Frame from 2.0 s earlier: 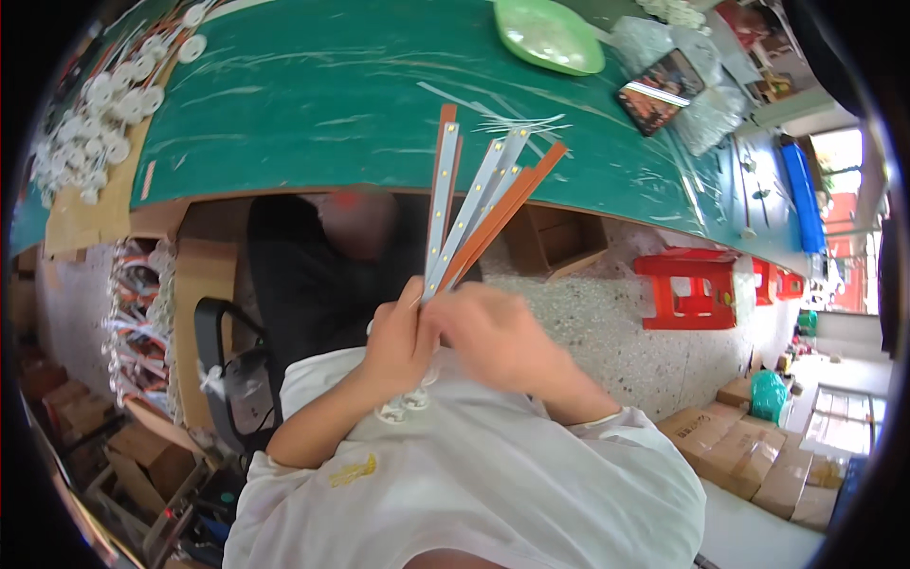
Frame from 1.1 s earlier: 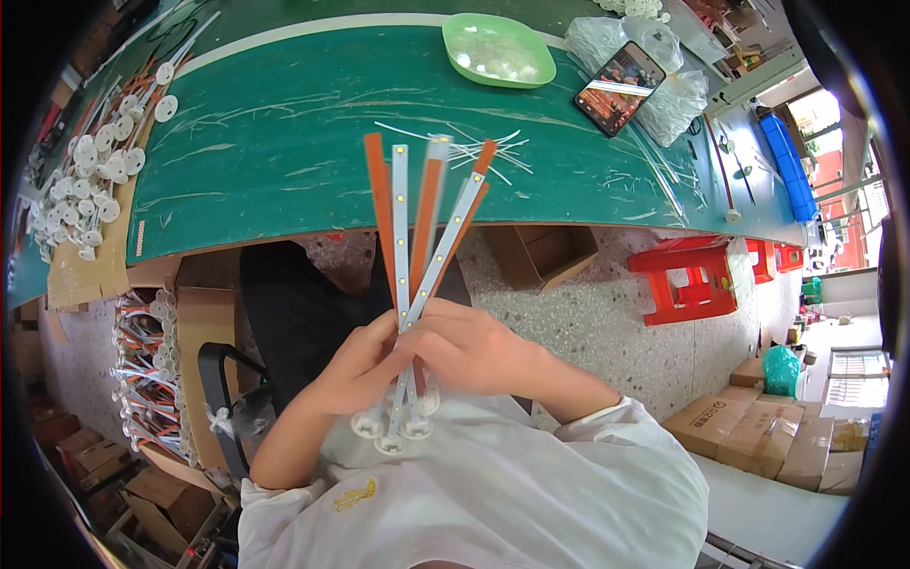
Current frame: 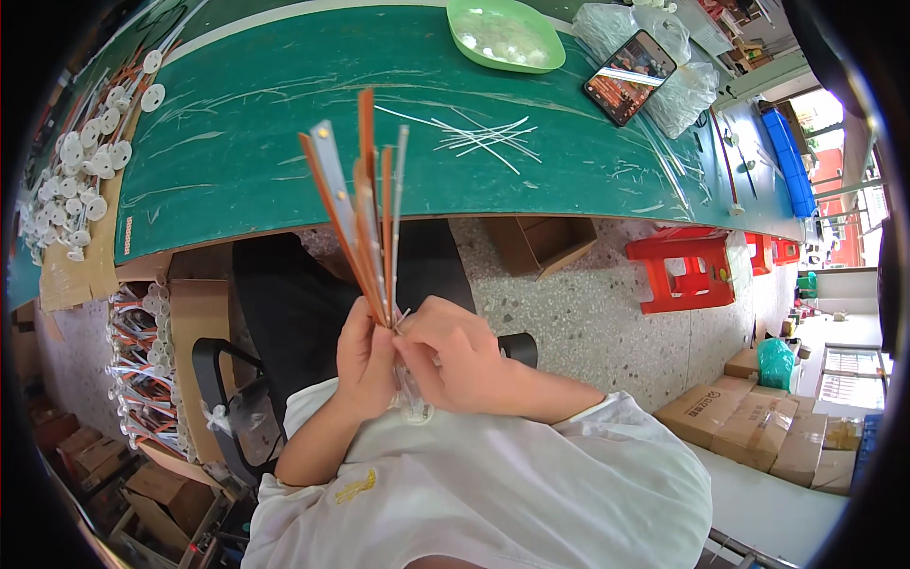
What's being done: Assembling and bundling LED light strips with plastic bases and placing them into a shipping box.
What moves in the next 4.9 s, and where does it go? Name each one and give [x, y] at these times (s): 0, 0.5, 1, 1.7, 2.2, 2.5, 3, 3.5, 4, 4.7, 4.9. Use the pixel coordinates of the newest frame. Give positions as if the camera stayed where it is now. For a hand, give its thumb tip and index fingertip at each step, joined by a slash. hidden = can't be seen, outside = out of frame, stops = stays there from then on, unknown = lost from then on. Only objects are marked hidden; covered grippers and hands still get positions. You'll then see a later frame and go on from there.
bundle of LED strips with white bases: [384, 302] [384, 291] [386, 291] [392, 314] [388, 307] [382, 315] [366, 313] [378, 312] [362, 342] [92, 443] [98, 435]
white twist tie: [400, 319] [396, 306] [395, 324] [392, 335] [388, 334] [384, 339] hidden hidden hidden hidden hidden
left hand: [382, 322]/[393, 308] [376, 300]/[402, 291] [380, 303]/[400, 302] [381, 325]/[387, 310] [378, 323]/[384, 312] [376, 331]/[384, 319] [363, 324]/[368, 309] [368, 331]/[380, 319] [356, 360]/[392, 346] [86, 442]/[93, 430] [101, 431]/[104, 424]
right hand: [406, 334]/[412, 328] [416, 328]/[405, 322] [433, 331]/[415, 307] [395, 333]/[405, 335] [396, 337]/[397, 324] [389, 337]/[380, 332] [370, 327]/[373, 317] [387, 347]/[382, 331] [365, 349]/[372, 294] [236, 211]/[239, 200] [240, 193]/[241, 181]

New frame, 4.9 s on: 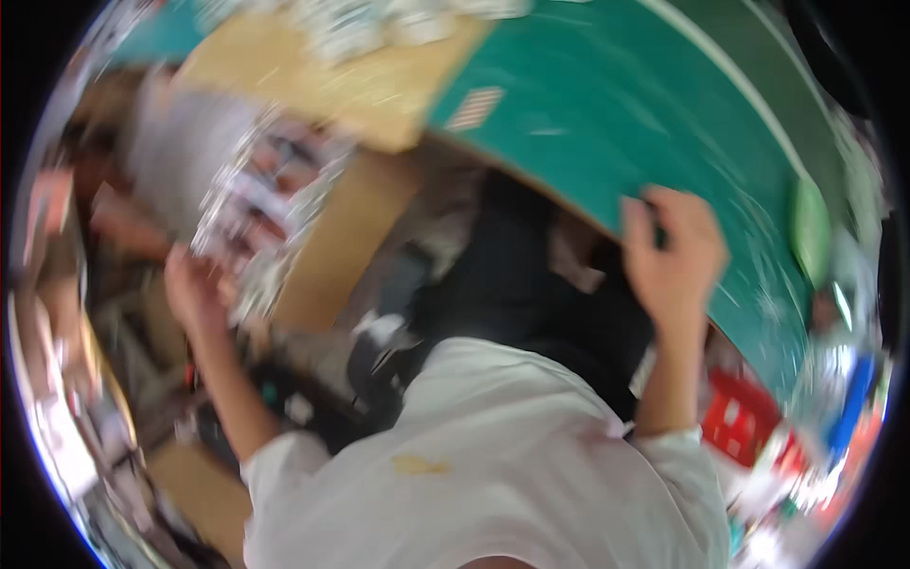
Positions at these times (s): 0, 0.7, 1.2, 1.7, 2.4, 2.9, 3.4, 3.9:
bundle of LED strips with white bases: [173, 253] [252, 209] [250, 208] hidden hidden hidden hidden hidden
left hand: [182, 253]/[189, 244] [258, 209]/[260, 220] [257, 204]/[252, 224] [181, 173]/[179, 167] outside outside outside outside
right hand: [641, 204]/[652, 197] [680, 212]/[689, 204] [686, 217]/[696, 207] [640, 200]/[650, 196] [616, 218]/[629, 216] [611, 224]/[625, 210] [608, 230]/[625, 213] [614, 223]/[629, 211]

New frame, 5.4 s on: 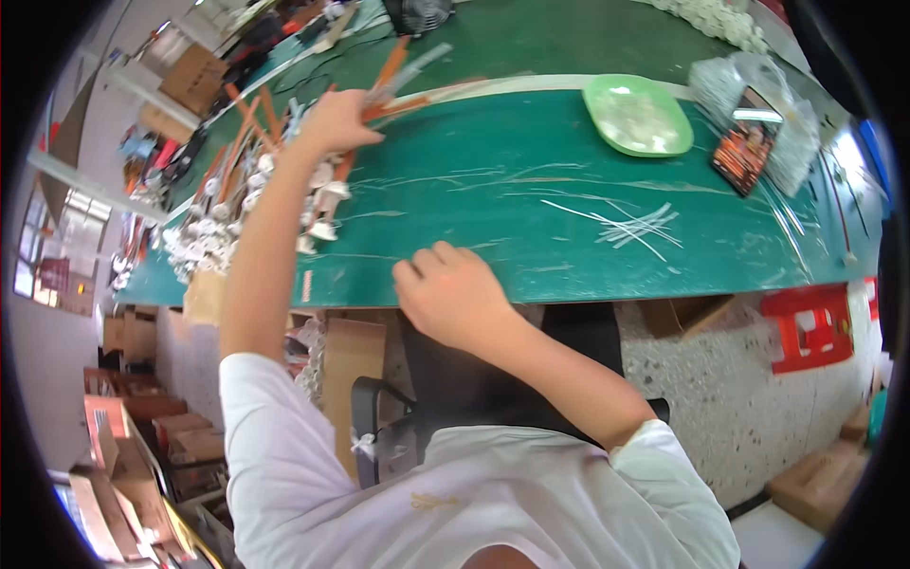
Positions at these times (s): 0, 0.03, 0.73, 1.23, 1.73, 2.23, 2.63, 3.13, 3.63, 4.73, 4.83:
bundle of LED strips with white bases: [355, 117] [356, 116] [342, 31] [367, 38] [380, 36] [375, 53] [396, 70] [418, 60] [394, 80] [427, 67] [427, 68]
left hand: [371, 137]/[354, 113] [382, 137]/[368, 111] [366, 17]/[368, 9] [398, 36]/[396, 27] [414, 31]/[412, 23] [408, 49]/[401, 46] [328, 174]/[320, 164] [195, 91]/[215, 127] [345, 17]/[360, 9] [310, 140]/[289, 128] [320, 156]/[299, 150]
right hand: [409, 291]/[416, 285] [412, 289]/[421, 283] [408, 287]/[417, 283] [402, 287]/[412, 279] [350, 117]/[407, 27] [359, 94]/[407, 28] [375, 91]/[387, 77] [397, 61]/[407, 64] [352, 100]/[366, 93] [380, 69]/[396, 75] [381, 70]/[397, 76]

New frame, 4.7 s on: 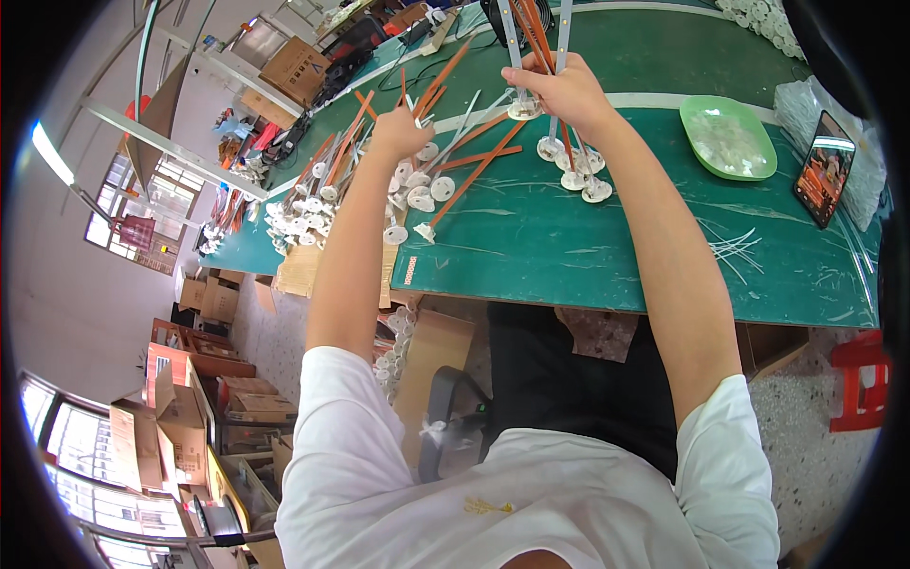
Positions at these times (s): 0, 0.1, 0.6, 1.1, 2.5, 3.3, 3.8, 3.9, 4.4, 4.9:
bundle of LED strips with white bases: [550, 78] [550, 79] [548, 82] [548, 82] [490, 78] [489, 77] [520, 102] [558, 165] [670, 376] [650, 377]
left hand: [429, 133]/[408, 120] [439, 149]/[417, 142] [412, 115]/[408, 115] [441, 124]/[434, 133] [508, 47]/[476, 33] outside [498, 75]/outside [560, 302]/[496, 132] [652, 448]/[659, 430] [633, 399]/[643, 423]
right hand: [503, 74]/[517, 82] [504, 76]/[517, 83] [501, 75]/[520, 80] [498, 76]/[514, 83] [483, 82]/[485, 90] [455, 92]/[492, 41] [472, 78]/[485, 82] [478, 127]/[499, 154] [641, 375]/[652, 388] [619, 368]/[630, 373]

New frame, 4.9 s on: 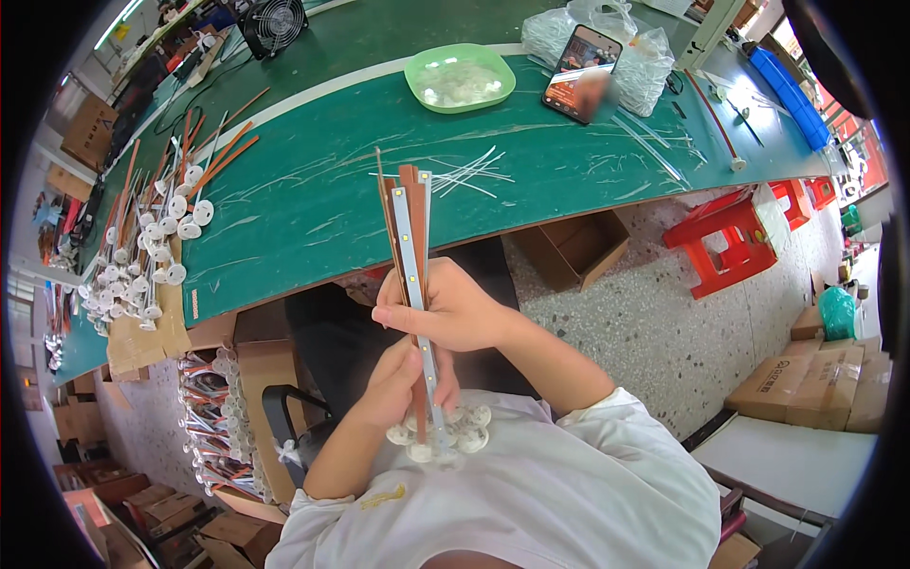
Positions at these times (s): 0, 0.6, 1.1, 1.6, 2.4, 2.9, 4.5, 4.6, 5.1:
bundle of LED strips with white bases: [421, 316] [363, 269] [331, 337] [367, 325] [439, 320] [443, 348] [405, 345] [407, 347] [421, 346]
white twist tie: hidden hidden hidden hidden [421, 325] hidden [414, 361] [418, 360] [422, 353]
left hand: [411, 342]/[442, 361] [352, 258]/[375, 275] [324, 340]/[348, 353] [368, 333]/[385, 348] [434, 331]/[460, 299] [444, 365]/[447, 342] [401, 342]/[422, 351] [403, 347]/[423, 353] [421, 351]/[435, 354]
right hand: [380, 318]/[398, 320] [310, 479]/[311, 467] [474, 189]/[480, 176] [450, 180]/[458, 172] [465, 324]/[461, 326] [460, 377]/[434, 356] [448, 367]/[425, 348] [449, 369]/[427, 349] [453, 360]/[439, 344]

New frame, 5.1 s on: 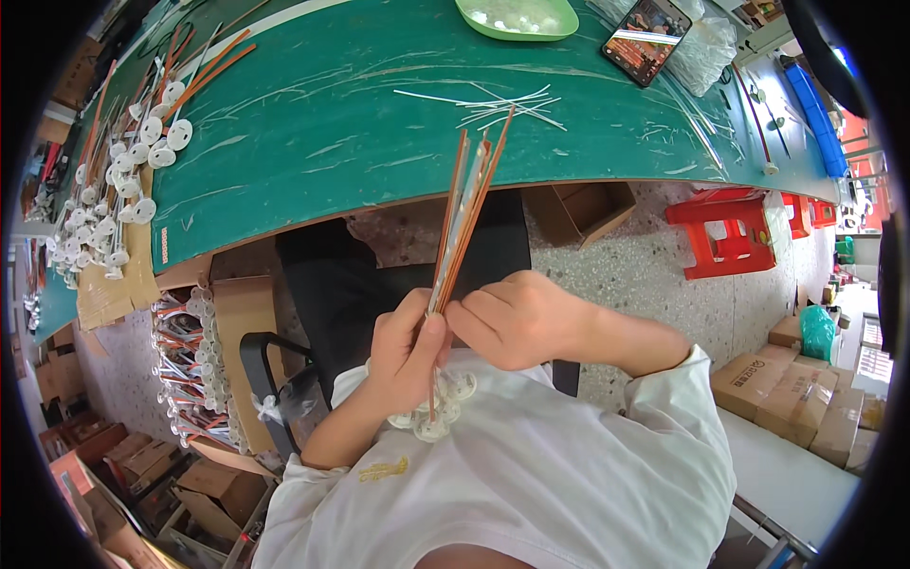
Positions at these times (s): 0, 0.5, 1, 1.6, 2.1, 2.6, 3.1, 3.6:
bundle of LED strips with white bases: [438, 306] [463, 321] [472, 342] [445, 336] [455, 340] [444, 330] [392, 352] [184, 362]
left hand: [439, 314]/[452, 316] [462, 346]/[466, 319] [468, 368]/[466, 338] [440, 359]/[438, 328] [445, 360]/[447, 330] [438, 348]/[444, 326] [373, 383]/[451, 354] [153, 356]/[166, 349]
right hand: [473, 324]/[461, 306] [487, 326]/[479, 307] [508, 362]/[489, 343] [472, 335]/[466, 321] [454, 354]/[457, 358] [457, 343]/[461, 334] [396, 356]/[397, 295] [296, 195]/[309, 187]

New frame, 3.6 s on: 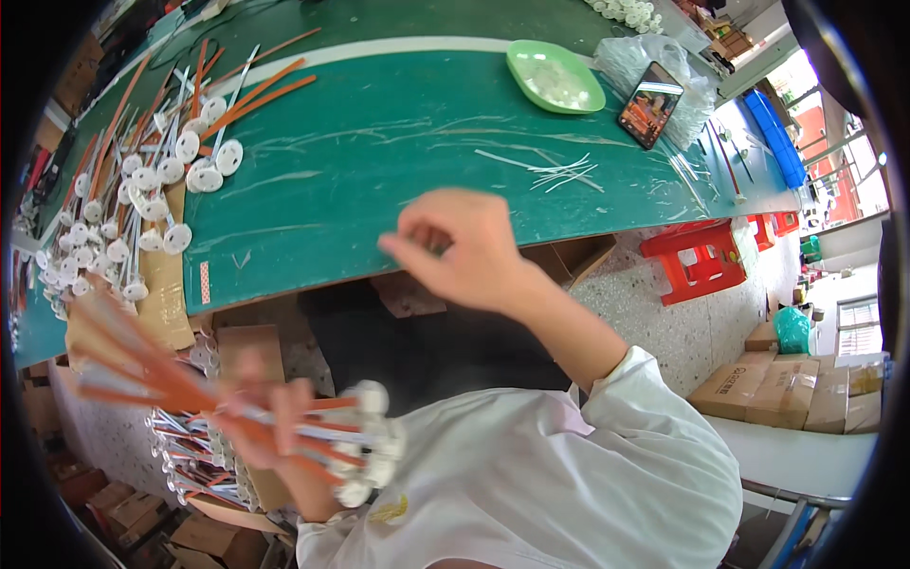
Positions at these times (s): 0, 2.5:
left hand: [212, 410]/[234, 402] [88, 356]/[105, 392]
right hand: [392, 242]/[410, 235] [362, 265]/[381, 249]

